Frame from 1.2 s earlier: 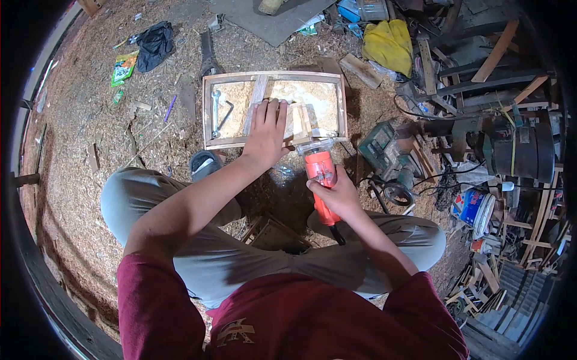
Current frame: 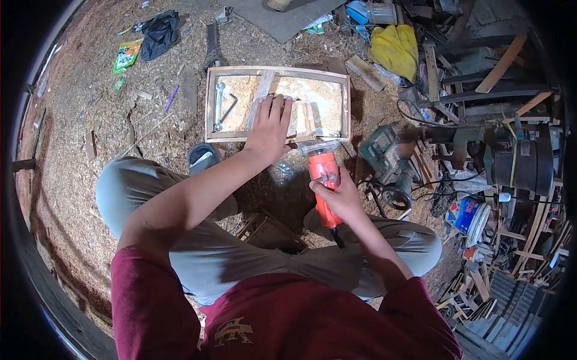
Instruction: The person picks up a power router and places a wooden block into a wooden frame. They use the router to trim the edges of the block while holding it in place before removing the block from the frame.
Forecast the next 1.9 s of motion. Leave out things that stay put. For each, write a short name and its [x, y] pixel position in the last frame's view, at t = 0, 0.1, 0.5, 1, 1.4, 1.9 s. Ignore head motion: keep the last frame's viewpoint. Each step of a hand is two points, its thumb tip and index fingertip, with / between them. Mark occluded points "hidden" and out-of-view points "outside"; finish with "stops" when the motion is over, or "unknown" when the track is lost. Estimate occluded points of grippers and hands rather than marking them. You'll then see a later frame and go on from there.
orange power router: [325, 179] [328, 178] [355, 174] [394, 181] [418, 193] [495, 258]
pale wooden block: [298, 121] [298, 120] [296, 123] [330, 124] [365, 165] [409, 249]
left hand: [288, 146]/[289, 97] [289, 145]/[288, 97] [285, 145]/[297, 106] [306, 148]/[334, 108] [318, 202]/[373, 135] [317, 280]/[395, 247]
right hand: [313, 184]/[326, 176] [315, 182]/[327, 175] [345, 168]/[353, 161] [392, 175]/[392, 166] [420, 189]/[417, 175] [512, 265]/[498, 233]

